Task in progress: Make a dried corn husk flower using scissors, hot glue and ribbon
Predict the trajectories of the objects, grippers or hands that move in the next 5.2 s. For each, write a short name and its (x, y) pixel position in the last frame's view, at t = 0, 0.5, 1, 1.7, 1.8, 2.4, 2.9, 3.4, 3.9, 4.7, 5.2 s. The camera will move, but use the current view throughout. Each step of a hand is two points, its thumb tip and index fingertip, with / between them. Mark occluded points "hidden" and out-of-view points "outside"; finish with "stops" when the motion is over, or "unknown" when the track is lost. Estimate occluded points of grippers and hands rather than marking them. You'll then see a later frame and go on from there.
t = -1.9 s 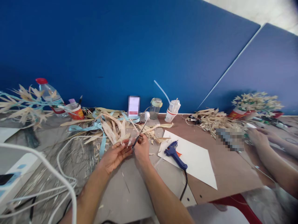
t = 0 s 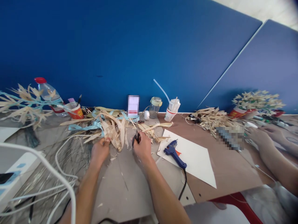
black-handled scissors: (137, 134) (121, 144) (129, 140) (142, 134) (145, 134) (139, 134) (139, 135) (138, 136) (138, 136) (135, 138) (135, 138)
pale dried corn husk piece: (115, 138) (116, 139) (123, 140) (133, 137) (133, 140) (132, 136) (132, 136) (130, 137) (130, 137) (128, 139) (128, 139)
left hand: (110, 139)/(111, 141) (114, 140)/(115, 142) (118, 138)/(119, 140) (129, 145)/(129, 147) (132, 146)/(130, 150) (131, 144)/(130, 144) (132, 144)/(127, 147) (125, 139)/(123, 142) (126, 141)/(124, 141) (125, 143)/(124, 135) (126, 143)/(122, 136)
right hand: (134, 139)/(135, 133) (121, 150)/(121, 143) unknown

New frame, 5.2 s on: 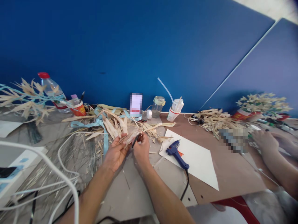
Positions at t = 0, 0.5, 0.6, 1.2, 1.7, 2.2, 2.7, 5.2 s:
black-handled scissors: (138, 137) (137, 137) (137, 137) (135, 142) (129, 143) (129, 141) (130, 142) (142, 136)
pale dried corn husk piece: (130, 138) (130, 138) (129, 137) (118, 134) (117, 136) (118, 136) (118, 136) (134, 138)
left hand: (128, 142)/(125, 134) (128, 142)/(124, 135) (127, 142)/(123, 135) (118, 136)/(115, 132) (118, 136)/(114, 132) (121, 137)/(116, 133) (120, 136)/(116, 133) unknown
right hand: (134, 138)/(137, 133) (133, 137)/(136, 134) (132, 138)/(135, 133) (132, 147)/(133, 141) (130, 151)/(128, 144) (130, 149)/(127, 142) (130, 149)/(128, 142) (135, 136)/(138, 132)

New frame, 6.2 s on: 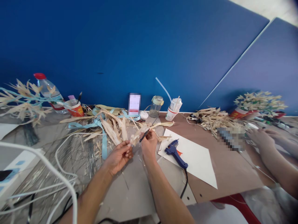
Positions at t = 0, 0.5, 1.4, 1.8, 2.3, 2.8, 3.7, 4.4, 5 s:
black-handled scissors: (146, 133) (146, 134) (147, 134) (148, 134) (144, 132) (136, 144) (143, 134) (142, 136) (139, 137)
pale dried corn husk piece: (136, 138) (136, 138) (136, 137) (136, 135) (123, 128) (116, 128) (132, 136) (132, 136) (129, 138)
left hand: (133, 145)/(130, 144) (134, 145)/(132, 144) (134, 144)/(131, 145) (132, 143)/(130, 144) (119, 137)/(116, 137) (113, 136)/(110, 135) (126, 140)/(126, 140) (124, 139)/(120, 138) (125, 139)/(123, 133)
right hand: (142, 132)/(144, 130) (141, 132)/(145, 131) (141, 132)/(144, 131) (142, 132)/(145, 131) (139, 133)/(141, 131) (133, 149)/(132, 142) (138, 134)/(142, 132) (138, 135)/(141, 132) (136, 136)/(139, 132)

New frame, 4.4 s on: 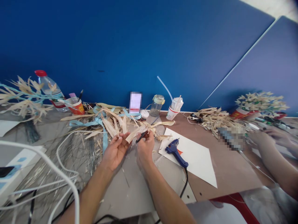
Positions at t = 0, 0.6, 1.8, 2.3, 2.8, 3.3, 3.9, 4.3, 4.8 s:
black-handled scissors: (143, 134) (140, 136) (132, 136) (124, 143) (122, 141) (123, 141) (126, 143) (128, 143) (136, 137)
pale dried corn husk piece: (133, 134) (130, 136) (116, 132) (113, 131) (115, 133) (116, 134) (117, 136) (118, 136) (125, 138)
left hand: (125, 137)/(121, 136) (126, 138)/(124, 131) (118, 136)/(114, 131) (113, 134)/(110, 130) (118, 136)/(114, 131) (117, 137)/(113, 131) (117, 139)/(115, 132) (117, 139)/(115, 132) (127, 137)/(125, 136)
right hand: (139, 134)/(142, 130) (137, 135)/(140, 131) (131, 139)/(133, 132) (129, 149)/(127, 145) (126, 149)/(126, 141) (127, 147)/(126, 142) (129, 147)/(130, 147) (131, 147)/(133, 149) (137, 140)/(140, 132)

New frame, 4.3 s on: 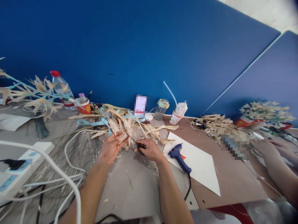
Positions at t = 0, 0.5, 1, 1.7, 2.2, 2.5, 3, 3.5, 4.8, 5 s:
black-handled scissors: (137, 144) (143, 139) (147, 135) (146, 137) stops
pale dried corn husk piece: (124, 137) (131, 139) (132, 141) (131, 139) (136, 139) (137, 139) (134, 140) (136, 139) (129, 140) (130, 141)
left hand: (123, 140)/(121, 133) (133, 139)/(131, 137) (134, 140)/(131, 139) (133, 139)/(130, 137) (133, 139)/(131, 138) (132, 138)/(132, 140) (135, 139)/(131, 141) (134, 139)/(130, 142) (131, 138)/(128, 142) (131, 138)/(129, 142)
right hand: (136, 148)/(138, 151) (141, 142)/(145, 134) (140, 143)/(142, 134) (145, 135)/(143, 134) (142, 135)/(140, 138) (143, 135)/(142, 138) (133, 140)/(134, 138) (136, 139)/(137, 142) (147, 139)/(147, 134) (146, 140)/(146, 133)

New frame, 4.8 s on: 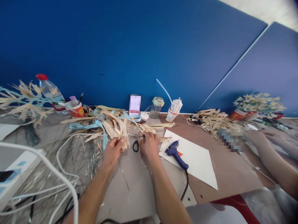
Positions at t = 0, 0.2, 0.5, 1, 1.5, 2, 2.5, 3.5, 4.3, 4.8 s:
black-handled scissors: (137, 138) (137, 139) (137, 140) (137, 133) (122, 147) (123, 147) (126, 144) (136, 136) (121, 147) (118, 152)
pale dried corn husk piece: (124, 142) (124, 142) (125, 142) (121, 138) (117, 138) (117, 137) (114, 137) (128, 139) (111, 135) (111, 135)
left hand: (126, 139)/(124, 143) (126, 139)/(124, 144) (126, 140)/(124, 144) (124, 138)/(121, 140) (119, 137)/(115, 138) (121, 136)/(117, 138) (116, 134)/(112, 136) (127, 139)/(125, 142) (113, 134)/(111, 137) (113, 134)/(111, 138)
right hand: (143, 139)/(143, 133) (142, 140)/(142, 132) (144, 139)/(141, 134) (143, 135)/(141, 130) (124, 147)/(121, 142) (123, 154)/(122, 143) unknown

